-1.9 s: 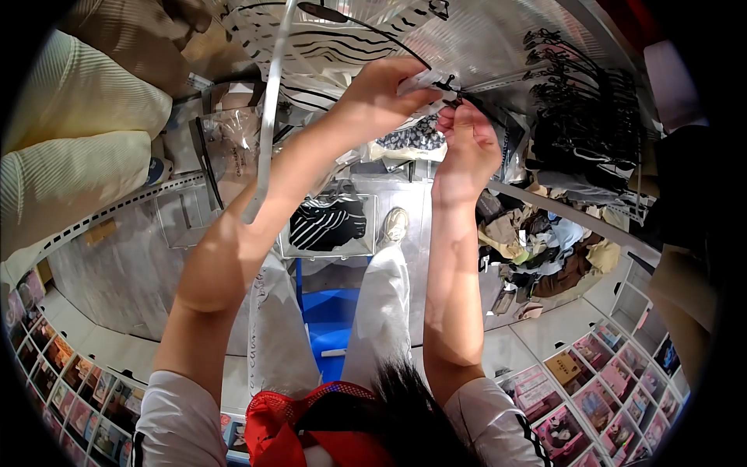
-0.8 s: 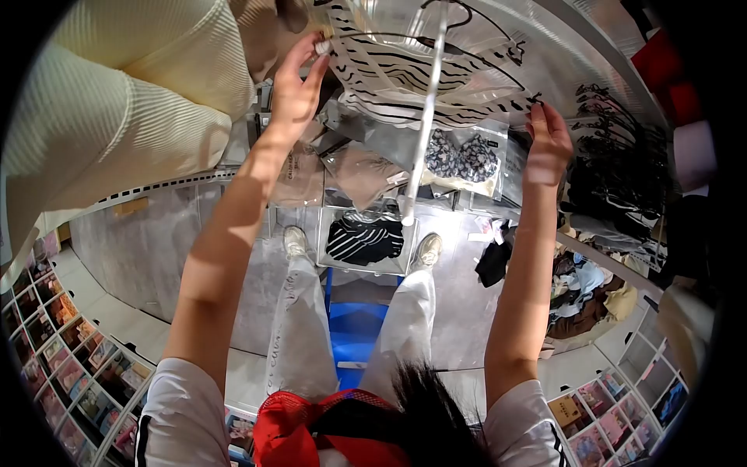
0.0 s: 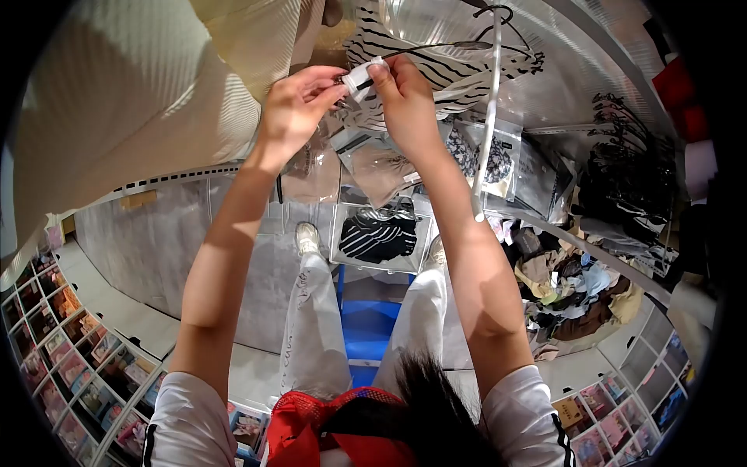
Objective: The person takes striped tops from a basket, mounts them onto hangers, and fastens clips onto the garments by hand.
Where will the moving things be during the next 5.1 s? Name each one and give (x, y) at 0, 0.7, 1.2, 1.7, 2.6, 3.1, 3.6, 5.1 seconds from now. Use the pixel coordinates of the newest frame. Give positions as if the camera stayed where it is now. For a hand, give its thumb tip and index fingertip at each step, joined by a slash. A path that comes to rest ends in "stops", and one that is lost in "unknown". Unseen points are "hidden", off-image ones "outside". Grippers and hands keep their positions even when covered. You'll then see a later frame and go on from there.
white top with black stripes: (449, 77) (443, 73) (447, 77) (449, 74) (451, 76) (450, 78) (442, 91) (424, 175)
black wire clip hanger: (469, 44) (473, 46) (473, 46) (472, 43) (472, 45) (468, 46) (464, 49) (495, 20)
left hand: (343, 90)/(342, 78) (338, 109)/(340, 97) (338, 96)/(340, 85) (348, 99)/(346, 94) (350, 105)/(344, 96) (337, 89)/(330, 84) (328, 58)/(326, 61) (379, 55)/(364, 21)
right hand: (368, 70)/(374, 71) (364, 105)/(380, 101) (353, 89)/(369, 82) (352, 86)/(369, 80) (356, 88)/(381, 84) (361, 100)/(370, 87) (352, 82)/(358, 80) (516, 83)/(531, 64)

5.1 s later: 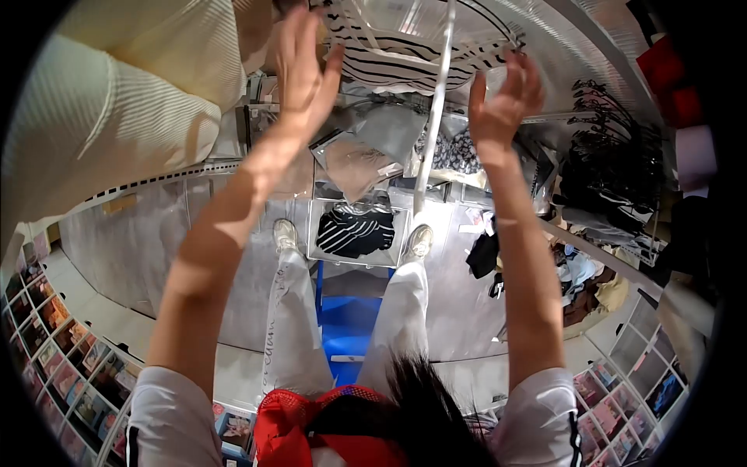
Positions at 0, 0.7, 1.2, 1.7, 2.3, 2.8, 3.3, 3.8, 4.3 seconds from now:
black top with white stripes: (356, 230) (350, 225) (359, 287) (374, 261) (377, 259) (373, 259) (373, 259) (374, 272) (359, 251)
left hand: (338, 46)/(320, 13) (327, 223)/(329, 217) (342, 265)/(342, 257) (345, 244)/(344, 230) (326, 223)/(331, 220) (319, 216)/(334, 210) (321, 216)/(314, 205) (330, 237)/(338, 217) (361, 260)/(368, 241)
right hand: (486, 68)/(501, 48) (358, 241)/(361, 229) (385, 293)/(378, 283) (433, 236)/(430, 241) (454, 233)/(440, 233) (443, 236)/(439, 223) (449, 240)/(452, 223) (431, 252)/(444, 228) (395, 159)/(391, 152)

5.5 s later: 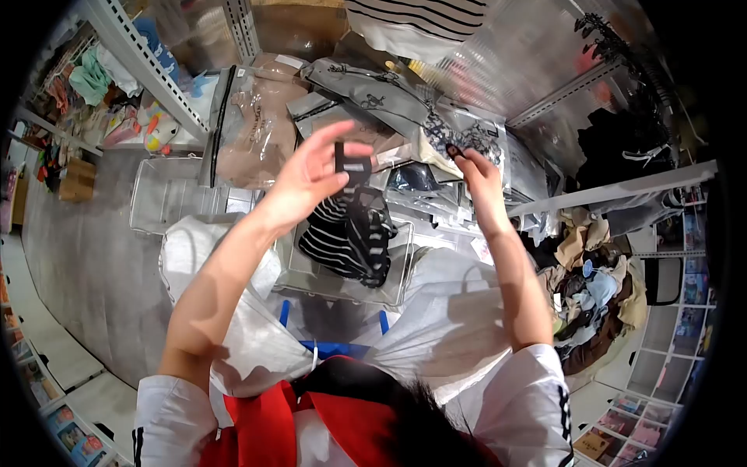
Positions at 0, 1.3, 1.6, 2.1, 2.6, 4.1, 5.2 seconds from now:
black top with white stripes: (356, 216) (364, 209) (362, 205) (376, 213) (374, 212) (329, 201) (400, 205)
black wire clip hanger: (449, 147) (416, 183) (406, 179) (405, 179) (387, 147) (348, 106) (343, 110)
left hand: (353, 178)/(354, 125) (333, 154)/(331, 143) (294, 121)/(318, 117) (353, 143)/(372, 146) (332, 131)/(351, 129) (287, 113)/(311, 101) (266, 108)/(291, 93)
right hand: (456, 159)/(456, 155) (427, 197)/(426, 190) (416, 194)/(413, 189) (419, 199)/(418, 200) (468, 179)/(449, 196) (361, 254)/(363, 240) (499, 180)/(490, 151)

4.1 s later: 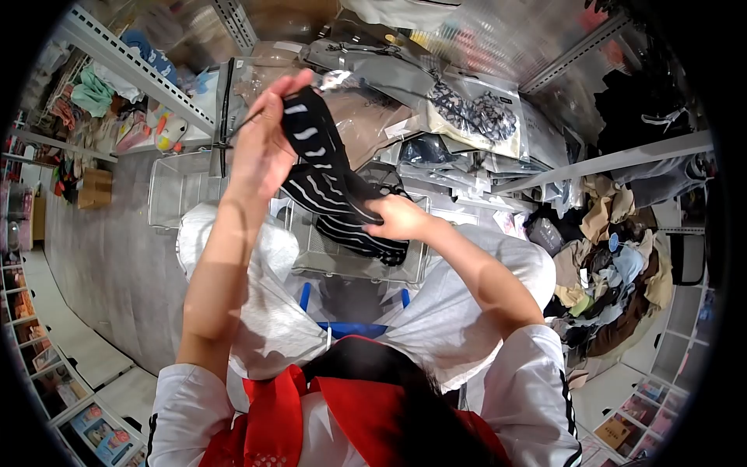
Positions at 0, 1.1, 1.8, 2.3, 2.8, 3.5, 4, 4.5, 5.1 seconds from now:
black top with white stripes: (327, 177) (393, 173) (375, 174) (381, 177) (386, 176) (385, 179) (387, 179) (391, 182) (375, 180)
black wire clip hanger: (334, 79) (325, 82) (343, 83) (364, 111) (358, 102) (356, 105) (400, 135) (433, 124) (429, 138)
left hand: (267, 94)/(292, 78) (245, 92)/(268, 74) (269, 95)/(289, 79) (320, 113)/(342, 105) (311, 105)/(332, 93) (314, 109)/(334, 96) (377, 132)/(394, 123) (389, 136)/(385, 124) (344, 106)/(333, 91)
right hand: (370, 230)/(372, 216) (503, 140)/(491, 110) (466, 149)/(459, 113) (456, 132)/(459, 118) (469, 119)/(466, 116) (462, 124)/(459, 122) (412, 132)/(415, 127) (434, 113)/(437, 127) (413, 133)/(424, 134)

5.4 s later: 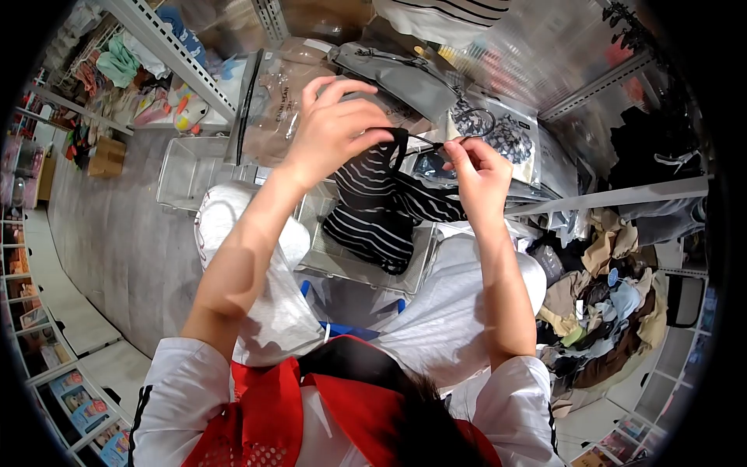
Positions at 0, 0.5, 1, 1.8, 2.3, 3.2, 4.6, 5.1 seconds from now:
black top with white stripes: (385, 187) (385, 187) (389, 188) (418, 58) hidden outside outside outside
black wire clip hanger: (451, 152) (471, 147) (483, 149) outside hidden outside stops
left hand: (381, 132)/(380, 125) (370, 118)/(368, 111) (377, 125)/(371, 84) outside unknown
right hand: (447, 144)/(449, 151) (476, 139)/(473, 148) (487, 142)/(485, 153) outside unknown

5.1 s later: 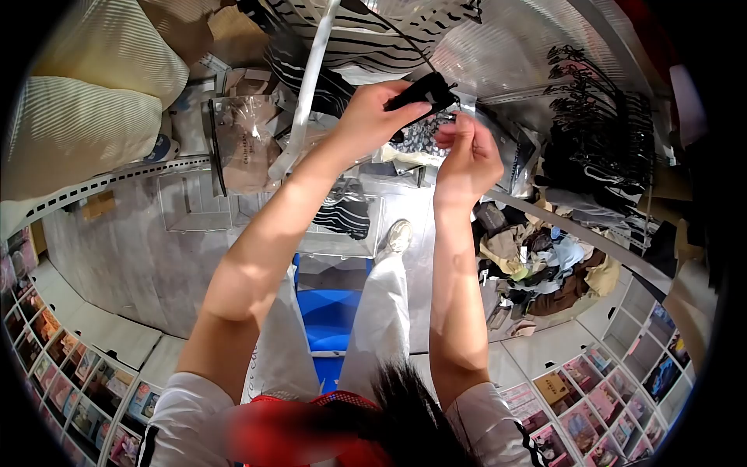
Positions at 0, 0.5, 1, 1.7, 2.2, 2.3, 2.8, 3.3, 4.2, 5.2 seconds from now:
black top with white stripes: (327, 88) (332, 89) (344, 89) (351, 66) (346, 60) (347, 58) (352, 63) (347, 70) (352, 84) (325, 70)
black wire clip hanger: (356, 7) (362, 7) outside outside outside outside outside outside (371, 0) outside
left hand: (422, 111)/(423, 107) (441, 104)/(437, 88) (352, 88)/(342, 75) (223, 62)/(223, 50) (235, 94)/(240, 88) (243, 88)/(252, 89) (226, 98)/(238, 87) (239, 93)/(238, 89) (229, 53)/(238, 58) (263, 57)/(225, 34)
right hand: (461, 117)/(453, 115) (466, 96)/(453, 100) (464, 84)/(466, 82) (242, 41)/(248, 37) (248, 70)/(250, 56) (245, 75)/(249, 63) (242, 88)/(249, 76) (245, 81)/(256, 66) (250, 70)/(265, 68) (391, 89)/(407, 52)

